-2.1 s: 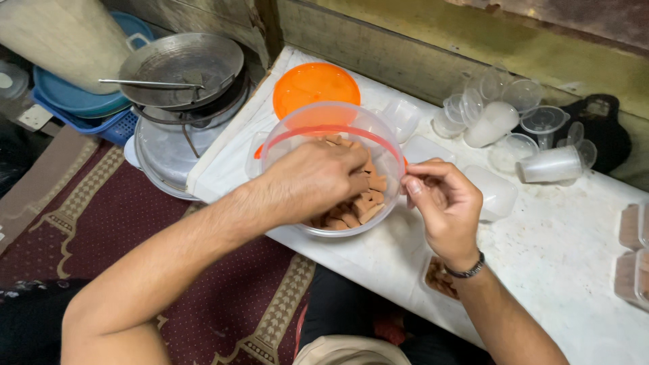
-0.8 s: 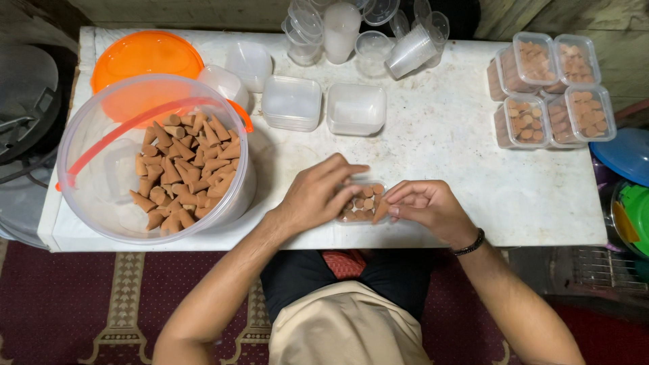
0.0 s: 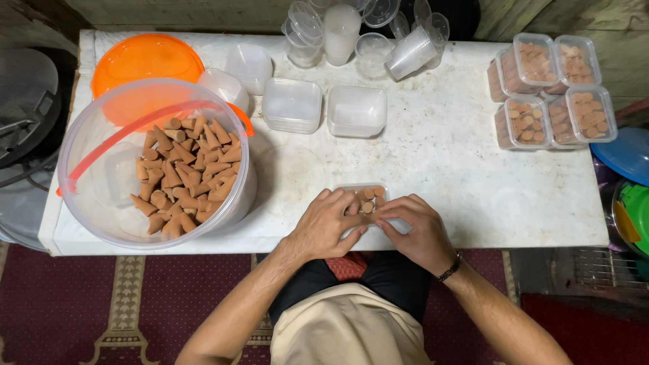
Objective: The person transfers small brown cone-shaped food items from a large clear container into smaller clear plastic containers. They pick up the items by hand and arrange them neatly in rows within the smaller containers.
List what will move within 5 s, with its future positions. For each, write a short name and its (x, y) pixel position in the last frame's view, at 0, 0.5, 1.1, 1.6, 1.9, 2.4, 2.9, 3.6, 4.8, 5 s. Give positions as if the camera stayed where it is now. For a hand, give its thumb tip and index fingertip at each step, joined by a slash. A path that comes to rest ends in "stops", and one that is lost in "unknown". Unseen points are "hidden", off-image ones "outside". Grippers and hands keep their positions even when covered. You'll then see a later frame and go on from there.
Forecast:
small brown cone: hidden hidden hidden hidden hidden hidden hidden hidden (362, 175) (378, 177)
left hand: (365, 227)/(357, 227) (364, 226)/(354, 225) (359, 226)/(352, 223) (351, 217)/(345, 216) (347, 224)/(343, 220) (181, 180)/(182, 172) (182, 134)/(184, 139) (212, 135)/(211, 140) (352, 175)/(341, 179) (366, 188)/(360, 176)
right hand: (379, 220)/(377, 218) (373, 223)/(372, 220) (383, 220)/(378, 218) (383, 221)/(372, 219) (382, 208)/(370, 208) (280, 183)/(265, 191) (214, 144)/(193, 151) (224, 147)/(202, 156) (362, 181)/(370, 170) (382, 185)/(388, 174)

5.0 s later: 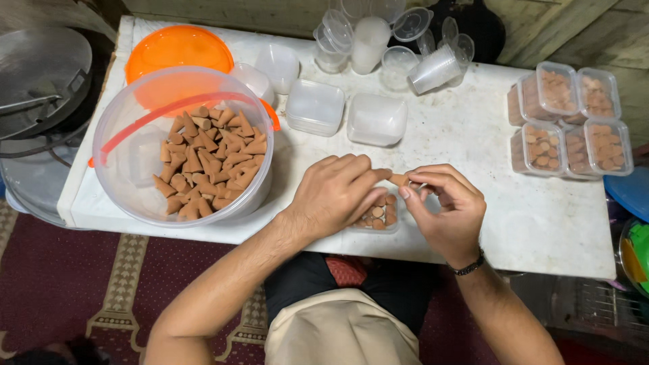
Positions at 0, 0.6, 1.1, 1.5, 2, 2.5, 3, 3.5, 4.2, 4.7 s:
small brown cone: (399, 179) (372, 206) (371, 205) (375, 201) hidden hidden hidden hidden hidden hidden
small brown cone: hidden hidden hidden hidden hidden hidden hidden hidden (360, 182) (369, 209)
left hand: (388, 188)/(382, 176) (351, 190)/(353, 180) (353, 191)/(355, 181) (353, 191)/(355, 180) (337, 201)/(340, 185) (302, 207)/(303, 193) (285, 219)/(289, 205) (282, 220)/(288, 204) (339, 198)/(341, 184) (345, 199)/(348, 187)
right hand: (402, 187)/(410, 177) (374, 205)/(373, 205) (371, 206)/(375, 206) (378, 199)/(382, 198) (352, 176)/(351, 173) (237, 135)/(236, 131) (244, 141)/(251, 140) (243, 140)/(251, 140) (360, 180)/(358, 173) (373, 208)/(372, 207)

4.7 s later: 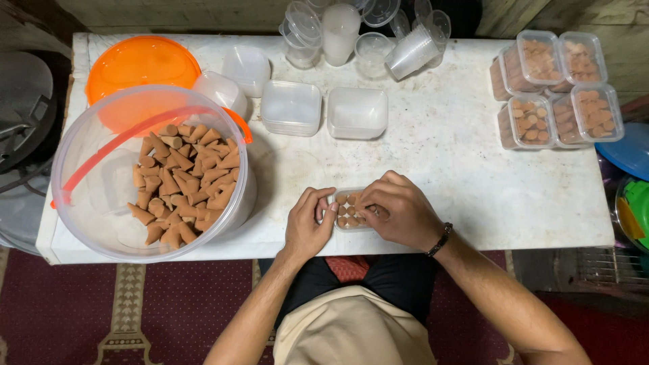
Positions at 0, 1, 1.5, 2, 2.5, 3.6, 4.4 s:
left hand: (334, 203)/(334, 190) (346, 212)/(347, 206) (343, 215)/(346, 210) (354, 218)/(354, 213) (348, 215)/(350, 214) (350, 218)/(348, 219) (333, 240)/(335, 231)
right hand: (363, 210)/(361, 210) (366, 211)/(365, 210) (368, 212)/(369, 210) (374, 213)/(370, 213) (367, 215)/(367, 207) (364, 217)/(367, 220) (358, 191)/(354, 189)

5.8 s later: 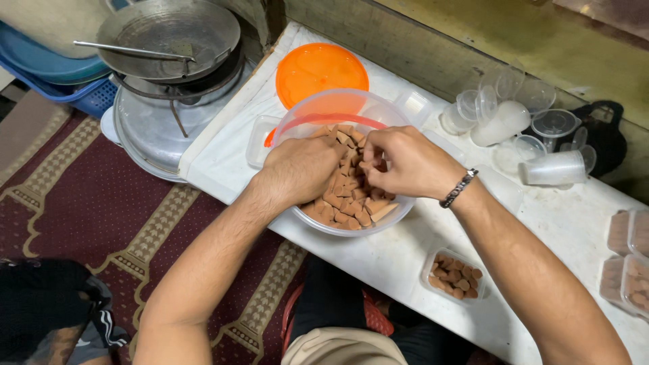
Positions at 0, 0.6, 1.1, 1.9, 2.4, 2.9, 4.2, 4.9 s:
small brown cone: hidden (500, 269) (477, 291) (466, 290) (462, 288) (465, 287) (468, 290) hidden
left hand: (328, 167)/(336, 160) (477, 268)/(488, 266) (446, 283)/(463, 237) (447, 280)/(459, 234) (445, 278)/(461, 235) (447, 280)/(461, 236) (446, 280)/(462, 238) (468, 301)/(500, 254)
right hand: (371, 175)/(376, 166) (500, 271)/(499, 267) (476, 295)/(476, 293) (463, 298)/(462, 296) (458, 294)/(458, 292) (462, 294)/(461, 294) (496, 288)/(494, 287) (513, 279)/(508, 274)

